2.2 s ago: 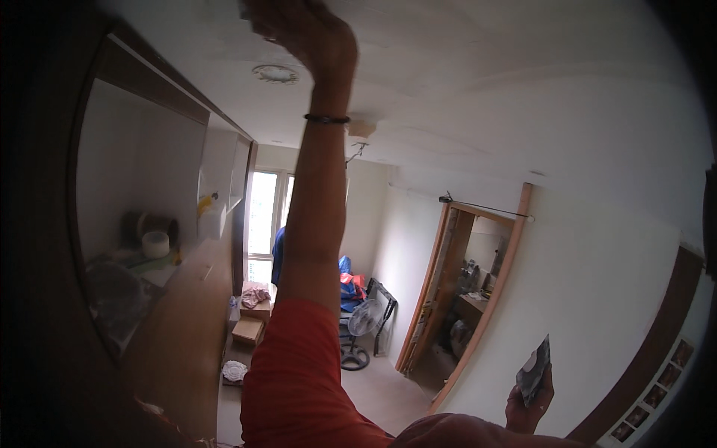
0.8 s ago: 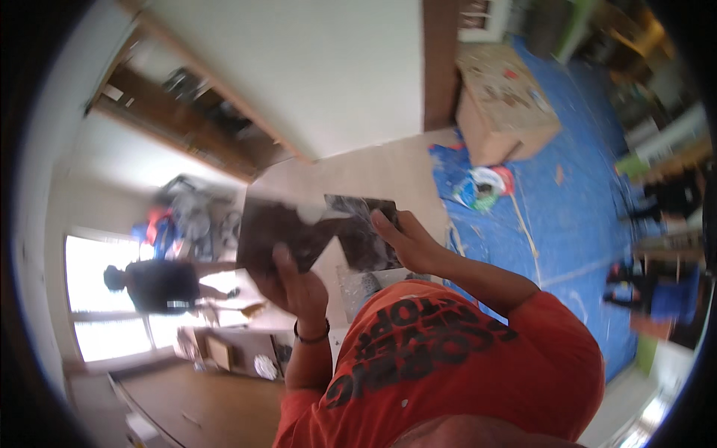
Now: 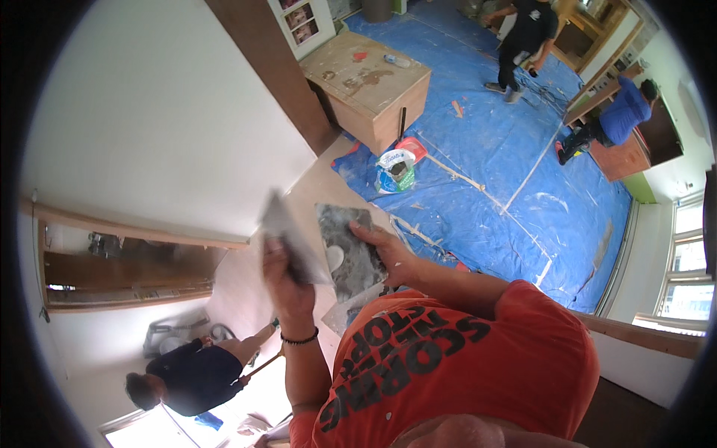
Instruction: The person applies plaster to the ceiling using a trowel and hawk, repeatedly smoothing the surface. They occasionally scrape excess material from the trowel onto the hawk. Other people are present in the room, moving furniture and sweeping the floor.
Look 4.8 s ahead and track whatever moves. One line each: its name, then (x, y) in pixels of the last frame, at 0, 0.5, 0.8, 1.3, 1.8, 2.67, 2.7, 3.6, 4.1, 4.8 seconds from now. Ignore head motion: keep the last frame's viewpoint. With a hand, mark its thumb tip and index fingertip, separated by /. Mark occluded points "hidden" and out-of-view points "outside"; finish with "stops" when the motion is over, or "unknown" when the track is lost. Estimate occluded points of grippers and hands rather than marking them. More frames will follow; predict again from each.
flat steel plaster scraper: (294, 241) (305, 334) (340, 373) (347, 357) (317, 314) (420, 203) (423, 195) (443, 135) (437, 97) (388, 30)
plaster-smeared steel plate (hawk): (351, 249) (460, 187) (489, 201) (440, 151) (450, 190) (539, 178) (539, 176) (532, 73) (489, 33) outside
left hand: (268, 251)/(273, 238) (304, 339)/(304, 339) (339, 371)/(338, 373) (347, 355)/(341, 351) (316, 315)/(307, 311) (427, 195)/(422, 195) (430, 183)/(425, 182) (443, 132)/(439, 133) (437, 95)/(435, 99) (389, 29)/(383, 32)
right hand: (356, 217)/(337, 222) (476, 175)/(460, 169) (502, 191)/(495, 185) (448, 141)/(437, 140) (457, 181)/(447, 178) (546, 178)/(543, 173) (546, 175)/(543, 170) (537, 70)/(533, 69) (492, 30)/(489, 30) outside

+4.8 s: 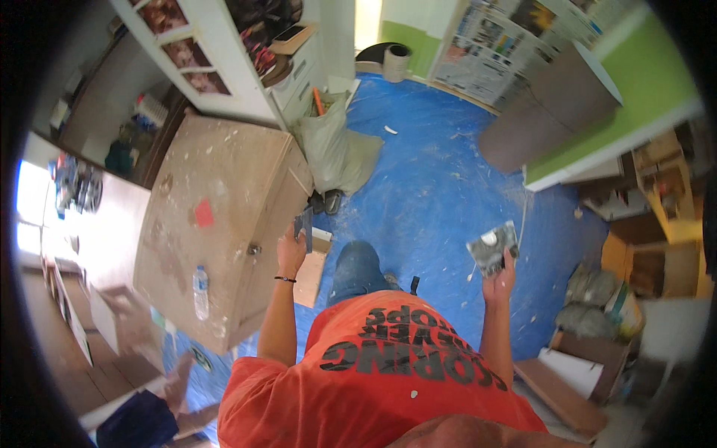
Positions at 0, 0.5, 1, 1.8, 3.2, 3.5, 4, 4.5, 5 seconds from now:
flat steel plaster scraper: (305, 228) (321, 148) (325, 86) (330, 123) (343, 107) (349, 70) (325, 108) (345, 108) (330, 92)
plaster-smeared steel plate (hawk): (493, 248) (383, 82) (327, 82) (329, 65) (334, 95) (333, 88) (345, 83) (335, 85) (329, 90)
left hand: (304, 230)/(293, 220) (321, 149)/(312, 150) (333, 88)/(326, 88) (328, 127)/(327, 126) (346, 105)/(340, 115) (362, 77)/(351, 71) (324, 110)/(318, 115) (336, 109)/(333, 116) (344, 95)/(332, 90)
right hand: (506, 249)/(500, 238) (394, 74)/(389, 75) (333, 78)/(331, 83) (336, 62)/(331, 66) (328, 86)/(327, 93) (332, 92)/(338, 91) (331, 84)/(338, 89) (325, 82)/(327, 92) (318, 87)/(311, 83)

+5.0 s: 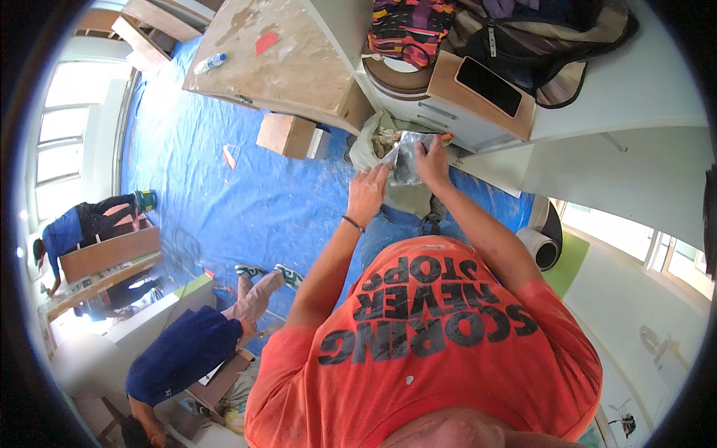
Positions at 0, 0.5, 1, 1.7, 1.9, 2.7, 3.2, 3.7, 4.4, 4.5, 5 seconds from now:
flat steel plaster scraper: (389, 160) (369, 157) (361, 159) (303, 231) (317, 292) (244, 258) (174, 215) (154, 218) (110, 169) (112, 157) (131, 116)
plaster-smeared steel plate (hawk): (416, 158) (395, 153) (389, 152) (410, 147) (419, 155) (290, 160) (187, 203) (155, 215) (110, 169) (113, 157) (132, 117)
left hand: (383, 180)/(390, 163) (374, 176)/(386, 160) (369, 183)/(378, 167) (306, 239)/(300, 233) (312, 291)/(308, 289) (245, 266)/(241, 267) (175, 224)/(177, 221) (155, 225)/(156, 224) (110, 178)/(110, 176) (112, 166)/(112, 164) (148, 161)/(150, 161)
right hand: (417, 142)/(435, 131) (401, 152)/(400, 145) (395, 158)/(392, 146) (411, 149)/(412, 141) (418, 141)/(424, 132) (300, 159)/(300, 156) (191, 200)/(195, 194) (163, 193)/(169, 189) (213, 160)/(219, 161) (210, 158)/(216, 159) (188, 82)/(193, 82)

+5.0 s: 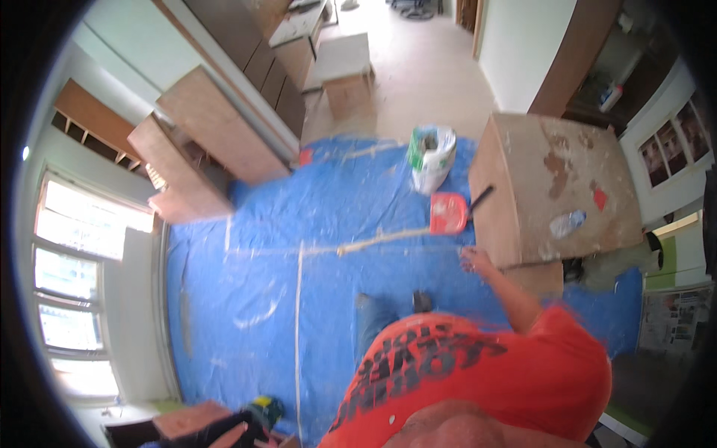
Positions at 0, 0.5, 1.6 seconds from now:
flat steel plaster scraper: (282, 320) (264, 257) (338, 92)
plaster-smeared steel plate (hawk): (284, 321) (266, 259) (339, 93)
left hand: (345, 383)/(344, 382) (261, 256)/(262, 260) (333, 90)/(331, 90)
right hand: (463, 250)/(462, 250) (426, 210)/(427, 212) (450, 95)/(451, 101)

